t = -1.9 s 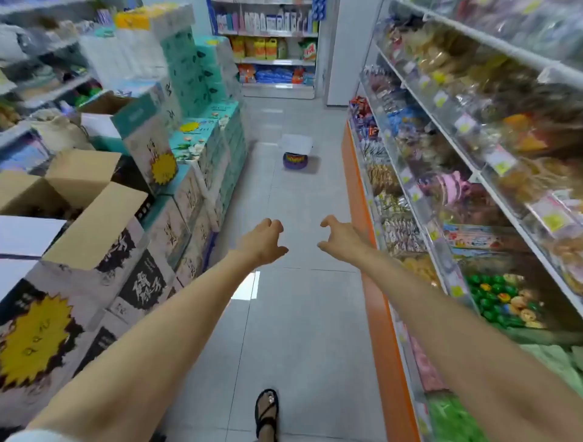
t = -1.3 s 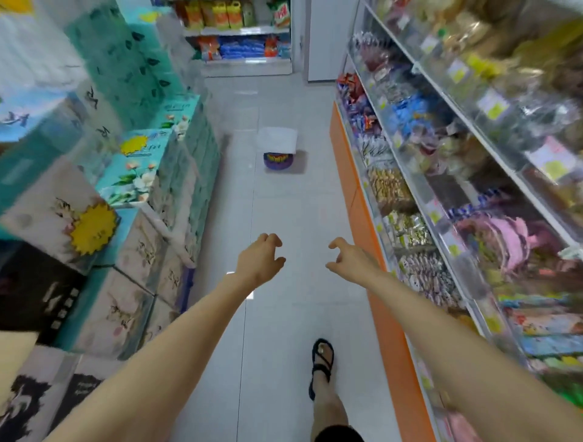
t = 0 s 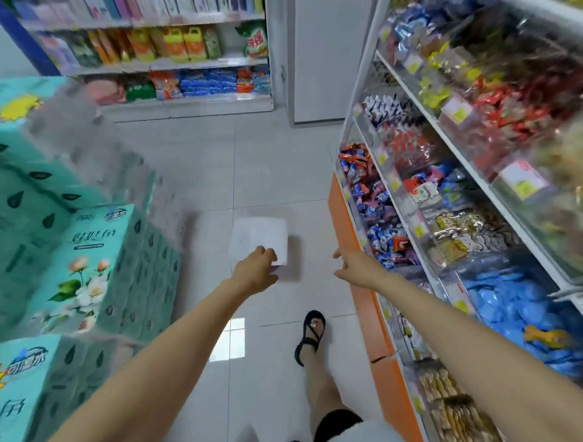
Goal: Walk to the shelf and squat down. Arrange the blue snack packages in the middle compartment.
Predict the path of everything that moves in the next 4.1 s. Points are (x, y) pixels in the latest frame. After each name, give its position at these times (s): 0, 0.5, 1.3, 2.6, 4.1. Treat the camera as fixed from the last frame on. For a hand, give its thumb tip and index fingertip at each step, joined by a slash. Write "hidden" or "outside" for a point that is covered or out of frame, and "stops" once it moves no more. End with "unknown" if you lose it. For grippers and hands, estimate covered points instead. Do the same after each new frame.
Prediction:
left hand: (276, 272)/(273, 254) (307, 174)/(304, 167) (354, 139)/(360, 140) (369, 197)/(373, 198) (383, 173)/(390, 170)
right hand: (334, 270)/(334, 255) (342, 177)/(342, 172) (354, 159)/(362, 164) (375, 202)/(382, 200) (387, 196)/(388, 199)

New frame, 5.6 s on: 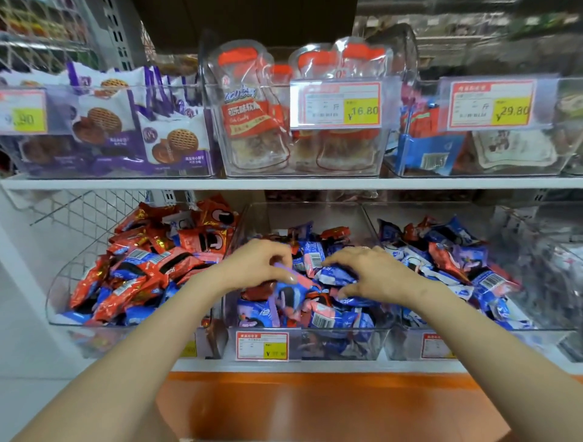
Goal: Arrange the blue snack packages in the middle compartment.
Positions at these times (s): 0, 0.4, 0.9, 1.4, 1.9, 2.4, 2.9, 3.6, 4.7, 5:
blue and pink snack packet: (290, 293) (275, 242) (288, 245) (286, 241) stops
blue and white snack packet: hidden hidden hidden hidden (348, 282) (361, 244) (433, 249) (427, 259) stops
red snack packet: (316, 299) (316, 299) (316, 299) (316, 299) (316, 299) (316, 299) hidden hidden (308, 303) (310, 251)
left hand: (296, 281)/(286, 275) (263, 221)/(256, 225) (281, 241)/(273, 226) (346, 285)/(345, 274) (299, 226)/(298, 223) (324, 250)/(328, 245) (348, 297)/(351, 267) (397, 238)/(393, 219) (284, 285)/(281, 269) (273, 255)/(265, 257)
right hand: (332, 291)/(320, 256) (334, 276)/(322, 253) (342, 288)/(329, 263) (360, 256)/(356, 245) (348, 281)/(352, 259) (359, 255)/(369, 235) (426, 257)/(439, 237) (463, 238)/(466, 226) (330, 285)/(330, 287) (331, 245)/(331, 249)

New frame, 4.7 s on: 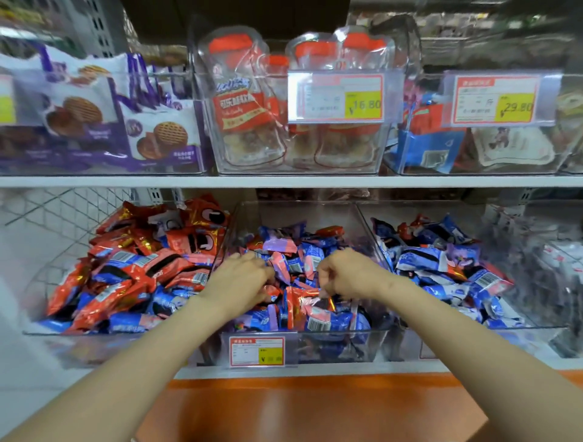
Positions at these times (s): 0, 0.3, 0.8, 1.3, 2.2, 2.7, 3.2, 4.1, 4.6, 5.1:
red snack packet: (303, 305) (305, 252) (195, 245) stops
red snack packet with barcode: (270, 293) hidden hidden hidden (262, 313) (271, 295) (252, 257) (353, 233) (358, 244) (332, 254)
blue and pink snack packet with barcode: (327, 320) (327, 320) (327, 320) (327, 320) (327, 320) (329, 294) (293, 290) hidden hidden hidden
left hand: (279, 287)/(275, 270) (267, 256)/(260, 258) (150, 232)/(145, 229) (221, 261)/(224, 247) (274, 301)/(273, 282) (274, 282)/(271, 277) (246, 244)/(245, 243) (285, 259)/(293, 240) (282, 292)/(288, 256) (268, 259)/(273, 226)
right hand: (326, 286)/(326, 288) (327, 245)/(327, 249) (215, 230)/(217, 229) (278, 287)/(273, 286) (330, 273)/(327, 269) (331, 288)/(345, 286) (291, 276)/(294, 259) (353, 229)/(362, 227) (358, 243)/(368, 242) (328, 250)/(336, 246)

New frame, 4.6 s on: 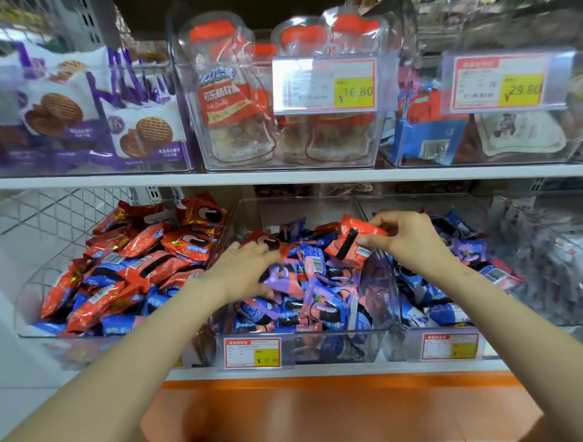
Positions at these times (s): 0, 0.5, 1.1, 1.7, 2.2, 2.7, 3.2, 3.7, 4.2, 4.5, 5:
red snack packet with barcode: (355, 241) (328, 252) (232, 211) (197, 243) hidden hidden hidden hidden hidden hidden hidden
red snack packet with cookie picture: (269, 242) (273, 252) (156, 228) (174, 230) (203, 241) (172, 239) stops
blue and white snack packet: hidden hidden hidden hidden hidden (357, 314) (357, 314) (357, 314) (343, 299) (365, 250) (376, 254)
left hand: (280, 292)/(285, 254) (265, 257)/(271, 223) (162, 246)/(138, 219) (178, 229)/(164, 209) (200, 241)/(191, 221) (296, 301)/(297, 274) (314, 296)/(318, 264) (285, 259)/(277, 252) (266, 259)/(266, 246) (323, 318)/(328, 305) (333, 326)/(336, 325)
right hand: (356, 239)/(367, 239) (325, 248)/(333, 244) (245, 216)/(247, 213) (212, 253)/(202, 231) (312, 244)/(306, 242) (337, 246)/(331, 245) (344, 247)/(337, 248) (355, 279)/(332, 269) (354, 273)/(349, 273) (384, 245)/(390, 245) (392, 252)/(398, 249)

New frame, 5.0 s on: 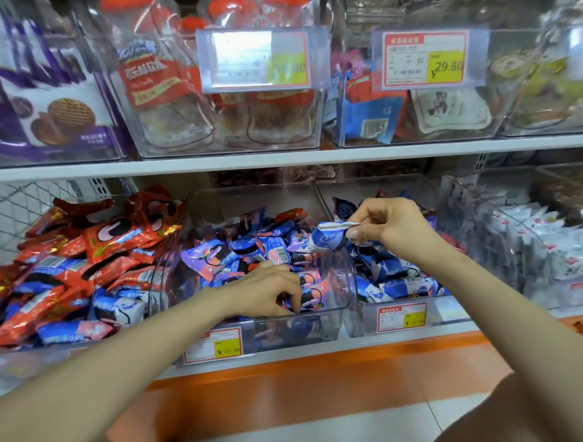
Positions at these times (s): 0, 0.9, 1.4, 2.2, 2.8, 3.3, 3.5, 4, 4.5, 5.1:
blue and white snack packet: (330, 235) (394, 239) (373, 246) hidden hidden hidden hidden hidden hidden hidden
blue and white snack packet: (302, 326) (365, 263) (365, 268) stops
blue and pink snack packet: hidden hidden (276, 251) (292, 241) (278, 256) hidden hidden hidden hidden hidden
blue and purple snack packet: hidden hidden hidden hidden hidden (306, 252) (308, 287) (304, 292) stops
blue and pink snack packet: hidden hidden hidden hidden hidden hidden hidden (304, 253) (280, 236) (260, 293)
left hand: (296, 310)/(299, 309) (373, 236)/(363, 227) (278, 248)/(274, 228) (286, 242)/(289, 230) (278, 264)/(284, 238) (303, 248)/(302, 245) (306, 268)/(304, 268) (295, 251)/(298, 230) (279, 231)/(275, 221) (289, 237)/(282, 230)
right hand: (346, 232)/(351, 230) (401, 227)/(413, 233) (362, 261)/(367, 234) (333, 214)/(330, 217) (323, 214)/(319, 218) (329, 210)/(324, 213) (329, 213)/(325, 215) (322, 214)/(318, 218) (322, 212)/(317, 217) (326, 207)/(319, 210)

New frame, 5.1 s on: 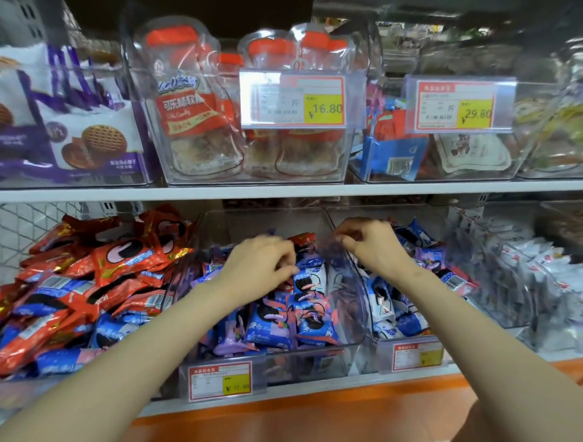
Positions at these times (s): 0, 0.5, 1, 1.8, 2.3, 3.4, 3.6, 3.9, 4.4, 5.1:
blue and white snack packet: (310, 274) (317, 276) (333, 230) (346, 222) (330, 244) (388, 275) (398, 280) (398, 280) hidden hidden
red snack packet: (302, 240) (302, 240) (302, 240) (302, 245) (294, 292) hidden hidden hidden hidden hidden
blue and pink snack packet: hidden hidden hidden hidden hidden hidden hidden (240, 278) (288, 279) (302, 277)
left hand: (302, 266)/(295, 258) (315, 280)/(317, 256) (306, 227)/(304, 222) (299, 241)/(297, 234) (283, 294)/(290, 284) (197, 243)/(184, 227) (246, 285)/(230, 252) (237, 283)/(227, 247) (292, 290)/(286, 259) (280, 293)/(291, 259)
right hand: (339, 236)/(331, 238) (344, 243)/(336, 244) (326, 243)/(338, 219) (335, 230)/(343, 213) (327, 249)/(332, 228) (315, 238)/(316, 225) (269, 264)/(264, 242) (275, 263)/(274, 253) (321, 222)/(315, 220) (338, 241)/(332, 242)

